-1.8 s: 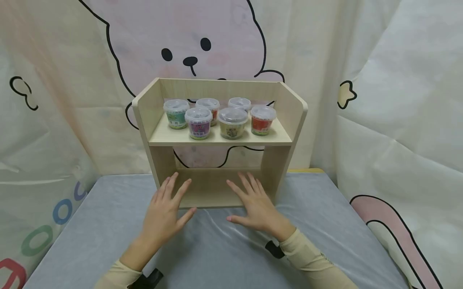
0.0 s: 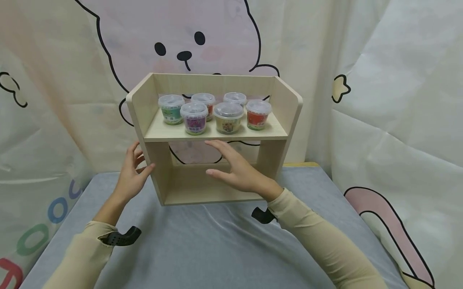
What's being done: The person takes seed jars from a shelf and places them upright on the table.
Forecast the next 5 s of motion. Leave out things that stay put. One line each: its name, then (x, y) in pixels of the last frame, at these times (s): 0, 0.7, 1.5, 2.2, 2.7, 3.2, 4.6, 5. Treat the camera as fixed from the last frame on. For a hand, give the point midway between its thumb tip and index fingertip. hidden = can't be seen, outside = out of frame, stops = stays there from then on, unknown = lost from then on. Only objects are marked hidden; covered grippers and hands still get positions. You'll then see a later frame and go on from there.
purple-label seed jar: (195, 118) (195, 118) (190, 119) (187, 120) (179, 135) (175, 156) (173, 201) (168, 209)
right hand: (209, 156) (205, 120) (195, 109) (190, 113) (184, 127) (181, 151) (177, 201) (172, 208)

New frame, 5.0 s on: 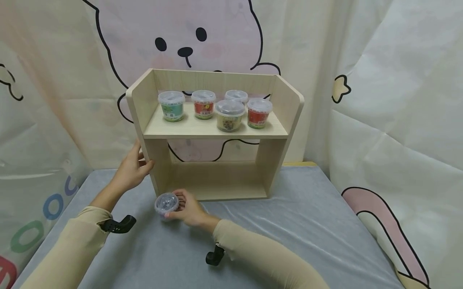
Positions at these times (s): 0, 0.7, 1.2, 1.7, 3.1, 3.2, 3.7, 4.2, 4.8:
right hand: (171, 206) (168, 210) (169, 208) (177, 200) (201, 177) (204, 175) (218, 165) (234, 148) (247, 119)

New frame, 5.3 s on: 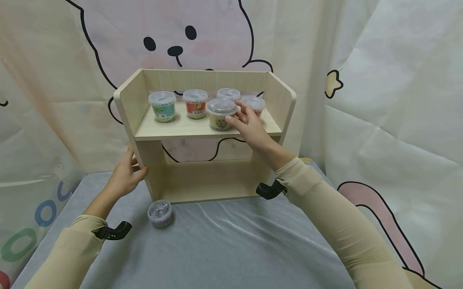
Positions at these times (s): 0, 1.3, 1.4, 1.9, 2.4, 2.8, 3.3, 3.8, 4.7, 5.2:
wide yellow-label seed jar: (221, 114) (218, 116) (218, 116) (216, 119) (213, 125) (210, 134) (206, 148) (200, 164) (195, 185) (191, 194)
right hand: (234, 107) (225, 108) (223, 109) (222, 112) (219, 118) (218, 127) (213, 142) (207, 160) (199, 183) (195, 192)

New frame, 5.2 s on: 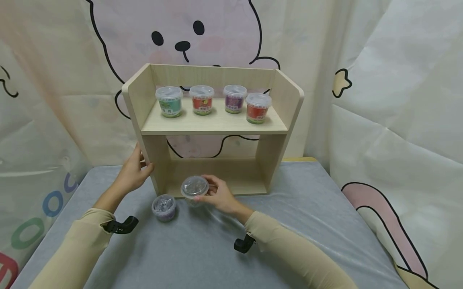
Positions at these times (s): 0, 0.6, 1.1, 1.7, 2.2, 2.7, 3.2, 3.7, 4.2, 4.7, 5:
wide yellow-label seed jar: (195, 190) (191, 202) (189, 205) stops
right hand: (199, 188) (195, 200) (194, 203) (195, 206) (198, 204) (200, 194) (194, 185) (194, 166) (186, 139) (183, 107) (180, 97)

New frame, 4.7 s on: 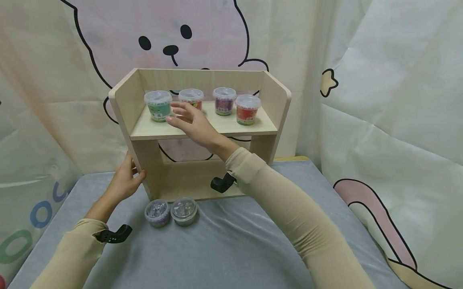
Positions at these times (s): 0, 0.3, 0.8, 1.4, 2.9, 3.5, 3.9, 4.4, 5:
teal-label seed jar: (158, 106) (158, 106) (159, 106) (157, 107) (157, 110) (167, 118) (178, 131) (189, 148) (201, 173)
right hand: (171, 110) (169, 100) (165, 94) (163, 96) (161, 100) (174, 109) (185, 122) (197, 142) (206, 170)

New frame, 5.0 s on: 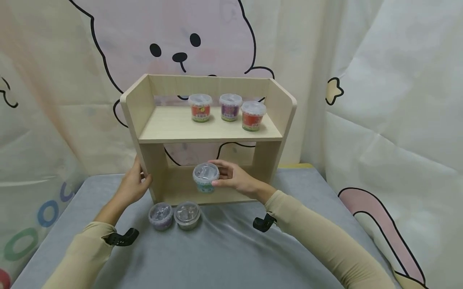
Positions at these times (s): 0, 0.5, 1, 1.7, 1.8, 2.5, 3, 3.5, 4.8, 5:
teal-label seed jar: (206, 177) (212, 195) (213, 208) (213, 213) stops
right hand: (211, 173) (217, 193) (219, 206) (218, 211) (218, 210) (220, 188) (221, 163) (217, 136) (211, 96) (207, 93)

